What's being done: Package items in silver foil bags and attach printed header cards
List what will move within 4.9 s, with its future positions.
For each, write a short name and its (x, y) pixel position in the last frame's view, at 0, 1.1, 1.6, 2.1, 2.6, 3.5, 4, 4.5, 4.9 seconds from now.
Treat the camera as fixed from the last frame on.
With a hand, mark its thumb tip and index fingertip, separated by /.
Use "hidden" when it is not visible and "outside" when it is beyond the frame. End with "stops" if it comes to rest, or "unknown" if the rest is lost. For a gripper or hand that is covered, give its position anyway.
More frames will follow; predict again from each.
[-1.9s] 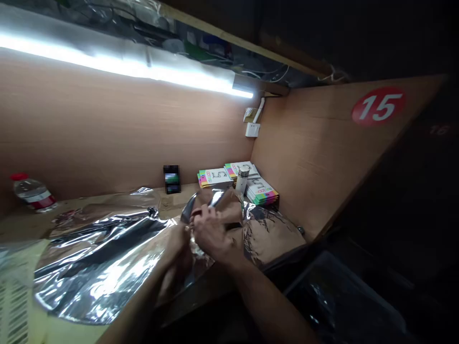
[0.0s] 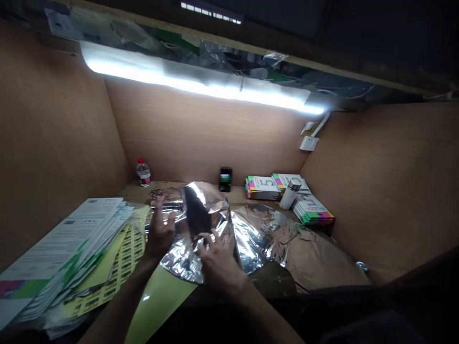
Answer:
silver foil balloon: (201, 229) (180, 187) (221, 249) (227, 249) (245, 247) (248, 263) (262, 275) (270, 255) (276, 260)
left hand: (176, 210)/(168, 195) (148, 168)/(147, 162) (272, 287)/(276, 271) (188, 200)/(184, 205) (255, 268)/(259, 267) (217, 255)/(221, 237) (220, 343)/(239, 288) (246, 243)/(238, 253) (265, 269)/(265, 246)
right hand: (204, 262)/(194, 250) (185, 136)/(188, 141) (281, 248)/(277, 246) (274, 253)/(276, 238) (298, 250)/(290, 244) (291, 251)/(288, 242) (275, 324)/(262, 301) (303, 277)/(302, 294) (307, 282)/(308, 271)

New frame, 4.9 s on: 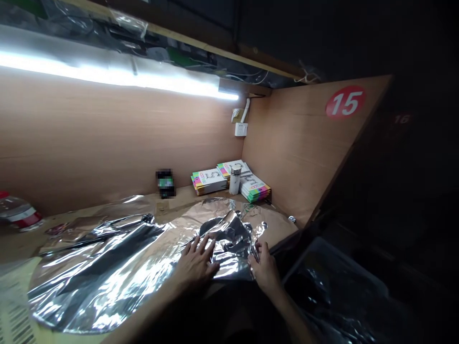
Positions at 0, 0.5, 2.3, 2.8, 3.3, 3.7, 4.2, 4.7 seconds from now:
silver foil balloon: (228, 248) (225, 254) (220, 249) (226, 277) (187, 301) (177, 293) (174, 292) (178, 294)
left hand: (218, 263)/(216, 240) (215, 269)/(213, 244) (221, 258)/(224, 241) (220, 300)/(227, 277) (180, 268)/(185, 267) (163, 254)/(169, 255) (170, 296)/(179, 263) (171, 309)/(186, 283)
right hand: (255, 255)/(255, 245) (243, 234)/(239, 220) unknown

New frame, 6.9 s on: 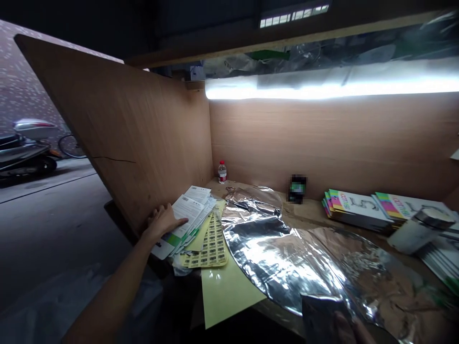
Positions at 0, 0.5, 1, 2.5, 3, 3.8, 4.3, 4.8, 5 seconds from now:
silver foil balloon: hidden (281, 318) (315, 332) (281, 281) hidden hidden hidden hidden hidden
white printed card sleeve with rainbow stripe: (179, 218) (280, 292) hidden (281, 255) (298, 265) (304, 294) (307, 283) (304, 279) (306, 286)
left hand: (188, 218)/(174, 209) (245, 276)/(242, 264) unknown

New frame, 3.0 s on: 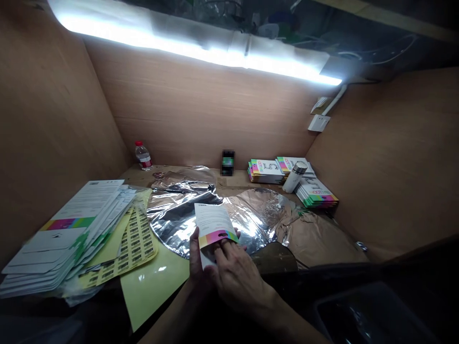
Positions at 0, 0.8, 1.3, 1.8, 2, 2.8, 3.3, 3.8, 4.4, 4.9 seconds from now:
white printed card sleeve with rainbow stripe: (214, 229) (227, 250) (228, 240) (227, 238) (228, 243) (227, 240) (228, 235) (227, 234) (219, 237) (218, 242)
left hand: (203, 229)/(223, 223) (234, 250)/(239, 235) (224, 261)/(221, 268) (223, 256)/(219, 261) (219, 279)/(220, 276) (218, 283)/(230, 258) (225, 262)/(230, 257) (222, 253)/(226, 253) (211, 277)/(219, 262) (137, 288)/(164, 265)
right hand: (209, 267)/(212, 256) (239, 284)/(231, 262) (240, 258)/(242, 260) (239, 253)/(240, 250) (242, 258)/(240, 267) (230, 280)/(230, 256) (238, 262)/(234, 258) (238, 252)/(239, 245) (220, 259)/(213, 257) (175, 285)/(167, 293)

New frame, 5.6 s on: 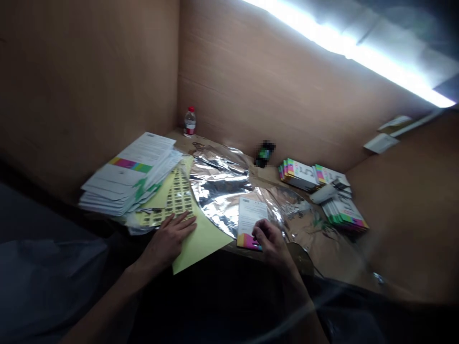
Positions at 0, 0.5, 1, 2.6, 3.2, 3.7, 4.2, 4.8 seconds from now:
white printed card sleeve with rainbow stripe: (253, 223) (253, 222) (253, 224) (351, 210) (357, 210) stops
silver foil balloon: (269, 205) (269, 205) (269, 205) (269, 205) (269, 205) (283, 219) (297, 228) (326, 243)
left hand: (176, 236)/(198, 227) (227, 243)/(244, 238) (252, 251)/(254, 237) (360, 289)/(386, 285) (333, 284)/(329, 277) (330, 278)/(325, 278) outside outside
right hand: (252, 229)/(252, 234) (257, 234)/(259, 235) (270, 242)/(263, 250) (364, 218)/(365, 219) (399, 262)/(399, 264) unknown

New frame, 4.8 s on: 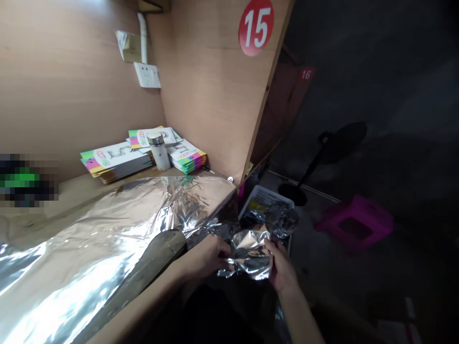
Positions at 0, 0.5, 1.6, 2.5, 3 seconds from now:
silver foil balloon: (165, 218) (153, 217) (148, 217) (135, 217) (120, 225)
left hand: (231, 268)/(223, 267) (232, 245)/(224, 247) (209, 220)/(202, 205) (195, 206)/(199, 212) (138, 210)/(129, 203)
right hand: (264, 239)/(268, 237) (253, 245)/(258, 243) (229, 213)/(226, 219) (225, 179)/(221, 182) (157, 202)/(160, 190)

